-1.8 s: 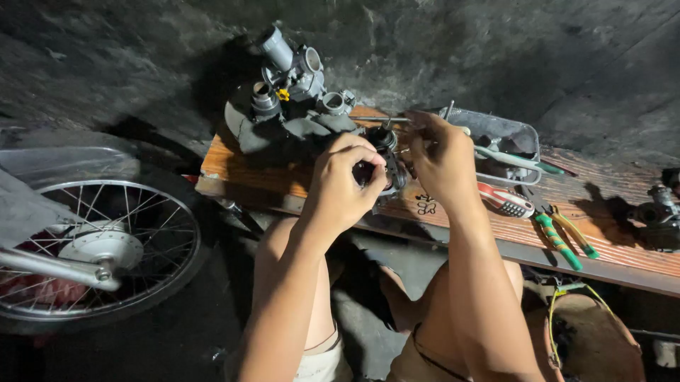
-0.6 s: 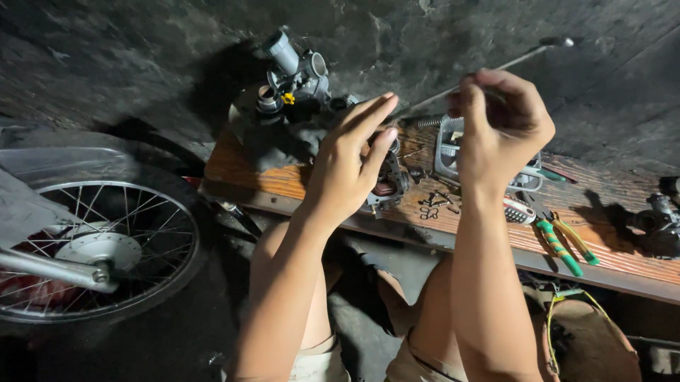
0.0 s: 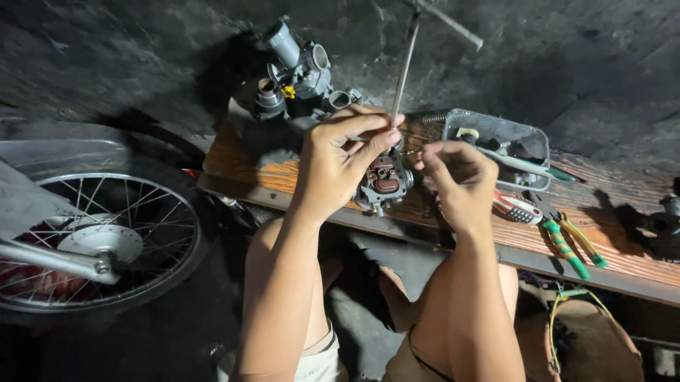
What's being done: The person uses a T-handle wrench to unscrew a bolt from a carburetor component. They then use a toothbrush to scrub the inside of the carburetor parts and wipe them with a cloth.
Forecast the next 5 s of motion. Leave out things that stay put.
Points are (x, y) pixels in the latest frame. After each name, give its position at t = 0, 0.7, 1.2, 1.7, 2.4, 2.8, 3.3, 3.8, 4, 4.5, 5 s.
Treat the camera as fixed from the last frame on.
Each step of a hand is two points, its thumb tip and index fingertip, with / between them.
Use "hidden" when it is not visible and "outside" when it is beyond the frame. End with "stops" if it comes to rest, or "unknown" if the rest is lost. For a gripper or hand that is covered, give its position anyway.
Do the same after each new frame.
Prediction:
metal T-handle wrench: (405, 69) (409, 76) (409, 80) (413, 79) (404, 78) (402, 77) (405, 87) (417, 91) (402, 83) (395, 78) (402, 84)
open carburetor body with brown floats: (384, 180) (392, 185) stops
left hand: (399, 134)/(402, 127) (406, 141)/(400, 134) (407, 142)/(411, 140) (399, 139)/(410, 145) (406, 144)/(411, 134) (399, 140)/(408, 124) (400, 141)/(412, 126) (401, 139)/(416, 138) (395, 135)/(412, 138) (391, 137)/(409, 120) (403, 134)/(415, 110)
right hand: (421, 153)/(424, 149) (398, 186)/(406, 168) (401, 184)/(406, 167) (397, 179)/(405, 161) (388, 167)/(392, 166) (390, 176)/(395, 165) stops

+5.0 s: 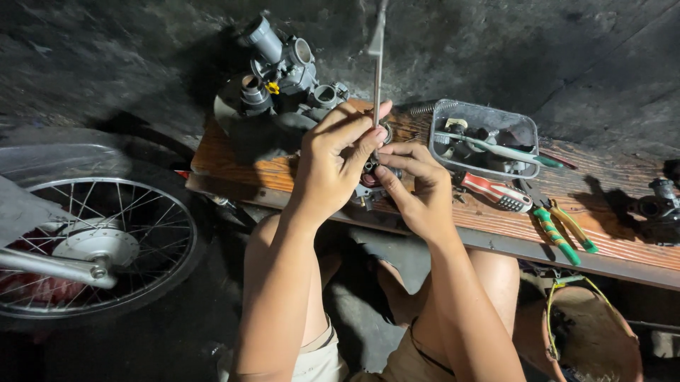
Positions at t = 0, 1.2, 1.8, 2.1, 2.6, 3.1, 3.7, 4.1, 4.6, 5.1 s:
metal T-handle wrench: (378, 76) (373, 75) (378, 73) (385, 74) (383, 78) (393, 84) (384, 81) (381, 80) stops
left hand: (382, 126)/(393, 103) (366, 125)/(391, 114) (369, 126)/(395, 114) (373, 128)/(398, 127) (394, 133)/(397, 128) (392, 141)/(388, 138) (389, 137)/(387, 131) (387, 134)/(389, 130) (373, 133)/(390, 134) (386, 137)/(388, 125)

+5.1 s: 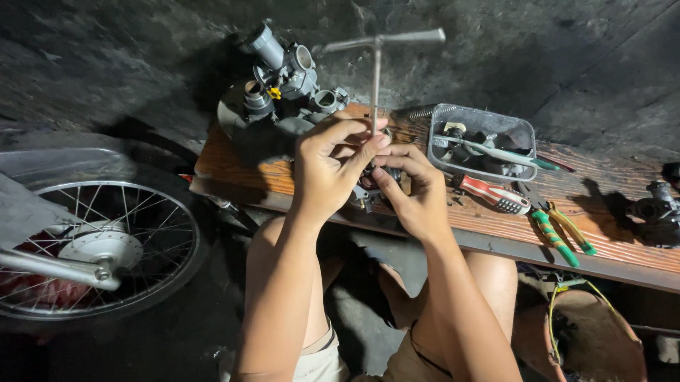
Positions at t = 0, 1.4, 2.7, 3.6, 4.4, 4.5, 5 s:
metal T-handle wrench: (376, 87) (377, 82) (386, 89) (382, 86) (394, 91) (398, 92) (407, 96)
left hand: (383, 140)/(385, 129) (379, 136)/(391, 121) (383, 138)/(396, 124) (380, 134)/(397, 122) (390, 137)/(402, 111) (391, 138)/(404, 112) (397, 141)/(409, 126)

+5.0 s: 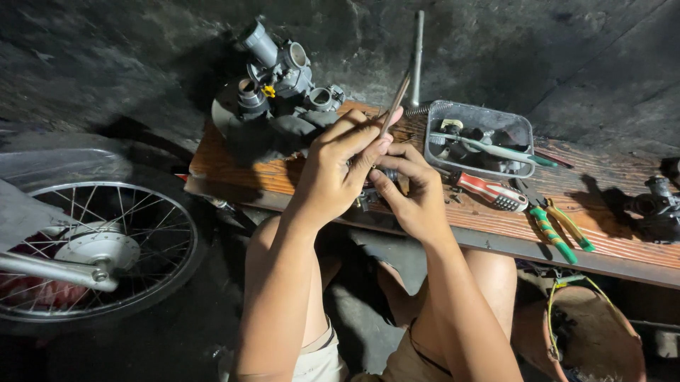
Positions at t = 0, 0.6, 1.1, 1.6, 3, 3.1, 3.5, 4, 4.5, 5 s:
metal T-handle wrench: (401, 93) (393, 93) (382, 87) (375, 88) (391, 90) (389, 91) (375, 86) stops
left hand: (391, 139)/(403, 124) (383, 137)/(399, 120) (376, 140)/(394, 120) (374, 136)/(385, 115) (386, 139)/(394, 133) (385, 137)/(394, 125) (378, 139)/(389, 140) (375, 133)/(389, 121) stops

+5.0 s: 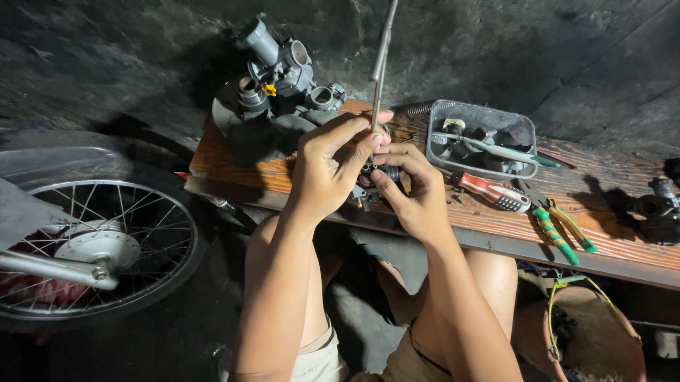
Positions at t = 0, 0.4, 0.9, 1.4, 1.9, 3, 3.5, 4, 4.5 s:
metal T-handle wrench: (379, 85) (375, 83) (369, 78) (374, 81) (386, 86) (388, 88) (386, 84) (386, 82) (370, 74)
left hand: (378, 136)/(389, 120) (377, 136)/(389, 135) (375, 130)/(388, 127) (379, 135)/(385, 122) (382, 138)/(392, 129) (384, 136)/(392, 123) (383, 136)/(390, 120) (382, 137)/(392, 133) (373, 130)/(385, 124)

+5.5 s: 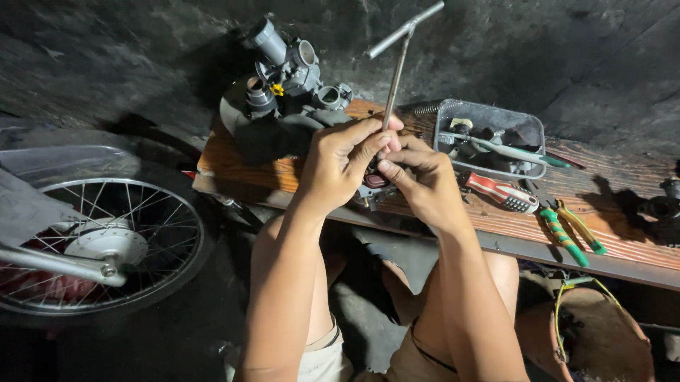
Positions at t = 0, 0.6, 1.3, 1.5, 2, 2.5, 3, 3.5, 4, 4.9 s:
metal T-handle wrench: (397, 74) (375, 62) (444, 81) (440, 85) (435, 97) (442, 100) stops
open carburetor body with brown floats: (374, 180) (373, 179) (375, 175) (375, 175) (375, 175) (375, 175) (375, 175) (375, 175) (390, 188) (375, 172)
left hand: (389, 135)/(398, 133) (377, 123)/(395, 109) (393, 87)/(409, 88) (396, 86)/(406, 90) (397, 91)/(407, 89) (420, 88)/(420, 92) (397, 161)/(383, 152) (388, 157)/(384, 153) (438, 186)/(433, 174) (458, 196)/(448, 154)
right hand: (378, 163)/(373, 163) (379, 165)/(375, 154) (506, 128)/(500, 120) (506, 135)/(499, 128) (512, 155)/(506, 158) (451, 245)/(448, 242) (504, 244)/(501, 235) (490, 202)/(491, 189) (486, 199)/(489, 182) (459, 202)/(450, 183)

